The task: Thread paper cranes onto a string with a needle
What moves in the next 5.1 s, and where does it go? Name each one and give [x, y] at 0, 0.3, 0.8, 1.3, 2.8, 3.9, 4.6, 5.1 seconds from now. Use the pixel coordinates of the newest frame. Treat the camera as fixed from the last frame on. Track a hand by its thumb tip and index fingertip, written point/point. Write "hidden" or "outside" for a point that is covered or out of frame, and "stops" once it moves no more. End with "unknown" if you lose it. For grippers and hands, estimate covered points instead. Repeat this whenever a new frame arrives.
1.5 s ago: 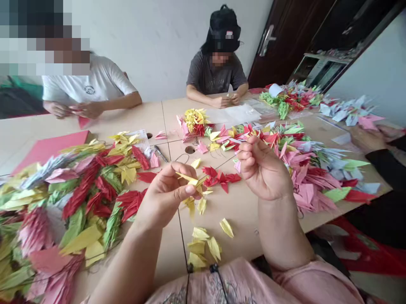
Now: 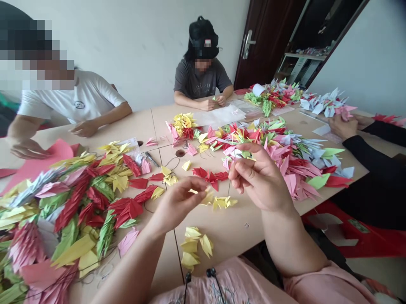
needle with dark thread: [233, 160] hidden hidden hidden hidden [158, 190] stops
string of yellow paper cranes: [214, 201] [191, 204] [178, 204] stops
yellow paper crane: [198, 193] [148, 181] [160, 175] [157, 173] [165, 188] [128, 176] [131, 179] [131, 179]
left hand: [204, 191]/[207, 188] [143, 185]/[130, 177] [151, 182]/[144, 170] [139, 171]/[138, 168] [163, 197]/[162, 183] [121, 191]/[121, 164] [126, 191]/[132, 164] [126, 191]/[134, 162]
right hand: [238, 164]/[237, 153] [174, 179]/[166, 178] [166, 176]/[167, 185] [167, 175]/[163, 184] [171, 174]/[178, 182] [166, 196]/[162, 201] [168, 195]/[163, 202] [169, 193]/[163, 201]

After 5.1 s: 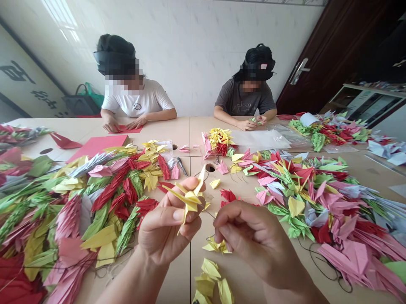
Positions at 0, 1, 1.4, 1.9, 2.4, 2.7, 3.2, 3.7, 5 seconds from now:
needle with dark thread: [211, 215] hidden hidden hidden hidden hidden [244, 191] [258, 179] [285, 231]
string of yellow paper cranes: [217, 246] [217, 246] [217, 246] [217, 246] [217, 246] [217, 246] [217, 246] [217, 246] [227, 246]
yellow paper crane: [190, 199] [213, 203] [211, 194] [213, 199] [210, 194] [210, 192] [209, 188] [210, 191] [222, 201]
left hand: [185, 213]/[193, 179] [215, 224]/[217, 195] [214, 210]/[215, 187] [218, 211]/[220, 190] [211, 204]/[217, 185] [205, 203]/[218, 185] [204, 197]/[217, 183] [208, 202]/[221, 187] [216, 208]/[233, 197]
right hand: [220, 226]/[214, 235] [215, 205]/[213, 207] [220, 203]/[210, 197] [218, 205]/[219, 191] [216, 213]/[214, 194] [212, 205]/[207, 204] [239, 191]/[239, 193] [253, 180]/[261, 165] [293, 230]/[290, 244]

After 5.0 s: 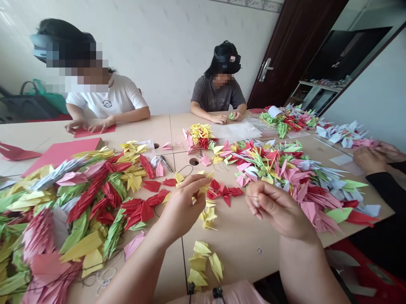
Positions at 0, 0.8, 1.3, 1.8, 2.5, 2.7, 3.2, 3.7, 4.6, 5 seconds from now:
needle with dark thread: [252, 197] [248, 176] [223, 168] [202, 175] [204, 179] [206, 181] [210, 183] [223, 176] [222, 174] [206, 174]
string of yellow paper cranes: [208, 215] [250, 240] [195, 218] [196, 195] [193, 202] [192, 204] [187, 206] [188, 209] [192, 202] [190, 202]
left hand: [199, 193]/[213, 181] [243, 229]/[246, 224] [196, 187]/[199, 193] [193, 176]/[193, 178] [193, 177]/[194, 183] [192, 177]/[194, 186] [192, 178]/[194, 188] [188, 178]/[190, 191] [200, 184]/[198, 191] [191, 182]/[192, 187]
right hand: [257, 194]/[257, 207] [254, 193]/[253, 205] [226, 167]/[219, 168] [207, 178]/[197, 160] [208, 179]/[205, 170] [206, 180]/[207, 164] [212, 177]/[218, 175] [221, 173]/[229, 172] [221, 173]/[226, 171] [203, 177]/[197, 165]

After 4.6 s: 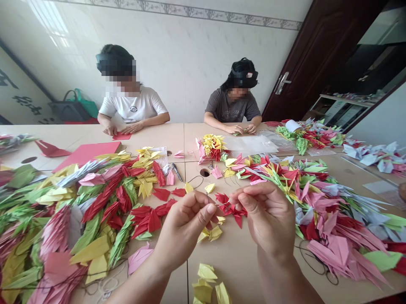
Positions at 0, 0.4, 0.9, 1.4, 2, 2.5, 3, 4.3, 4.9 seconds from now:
needle with dark thread: [241, 197] [222, 194] [230, 199] [234, 199] hidden hidden [231, 199] [308, 227] [290, 232]
string of yellow paper cranes: [211, 231] [208, 229] [212, 238] [227, 228] [217, 241] [210, 242] [213, 246] [222, 243] [218, 235]
left hand: [215, 204]/[212, 211] [205, 199]/[207, 206] [203, 202]/[202, 212] [200, 200]/[201, 209] [193, 190]/[191, 200] [197, 192]/[194, 201] [213, 201]/[208, 206] [218, 224]/[217, 208] [197, 230]/[202, 226]
right hand: [239, 194]/[245, 194] [220, 197]/[213, 182] [220, 203]/[226, 214] [232, 194]/[235, 204] [213, 214]/[224, 230] [207, 221]/[207, 215] [224, 200]/[223, 207] [307, 224]/[305, 225] [290, 226]/[290, 229]

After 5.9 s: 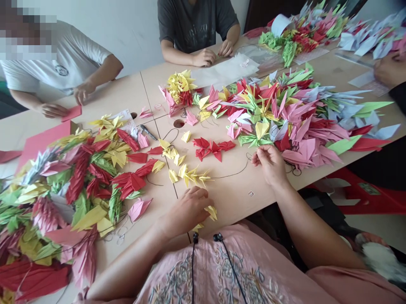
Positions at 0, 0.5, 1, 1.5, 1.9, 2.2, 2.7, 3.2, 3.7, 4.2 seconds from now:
needle with dark thread: [257, 155] [212, 123] [186, 133] [152, 146] [155, 113] [149, 122] [141, 137] [134, 149] [142, 162] [145, 160]
yellow paper crane: [211, 213] [145, 150] [140, 150] [142, 157] [150, 160] [150, 163] [156, 169] [109, 148] [92, 156] [102, 165]
left hand: [209, 213]/[216, 210] [137, 150]/[151, 141] [125, 150]/[127, 141] [131, 152]/[128, 148] [133, 168]/[123, 143] [141, 171]/[131, 148] [154, 177]/[145, 169] [95, 158]/[96, 118] [70, 170]/[79, 138] [90, 175]/[83, 147]
right hand: [256, 148]/[258, 151] [211, 131]/[210, 133] [155, 155]/[142, 157] [146, 149]/[138, 152] [148, 121]/[153, 133] [146, 128]/[149, 138] [146, 133]/[152, 144] [145, 157]/[142, 163] [149, 163]/[150, 171] [151, 154]/[154, 162]

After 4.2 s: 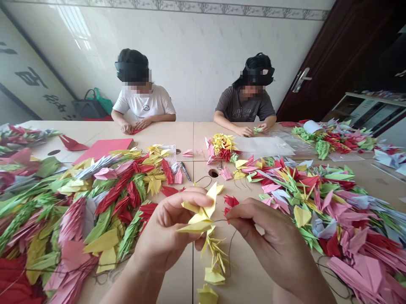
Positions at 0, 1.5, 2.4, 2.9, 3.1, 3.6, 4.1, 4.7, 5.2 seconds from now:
needle with dark thread: [221, 220] hidden hidden [248, 199] [261, 195] [353, 212] [384, 271] [314, 256] [312, 253]
string of yellow paper cranes: [216, 252] [216, 252] [216, 252] [216, 252] [216, 252] [231, 264] [234, 244] [217, 237] [215, 241]
yellow paper crane: [202, 217] [215, 207] [216, 203] [216, 203] [219, 206] [237, 215] [307, 264] [283, 252] [283, 252]
left hand: [209, 231]/[210, 205] [221, 218]/[225, 200] [217, 210]/[232, 197] [218, 208]/[228, 197] [222, 211]/[232, 199] [237, 226]/[250, 215] [231, 227]/[237, 220] [193, 236]/[204, 228] [199, 238]/[211, 226]
right hand: [229, 216]/[229, 225] [230, 217]/[228, 204] [225, 211]/[221, 213] [253, 194]/[250, 198] [261, 187]/[258, 190] [330, 217]/[331, 216] [383, 263]/[385, 264] [313, 252]/[312, 253] [311, 251]/[310, 251]

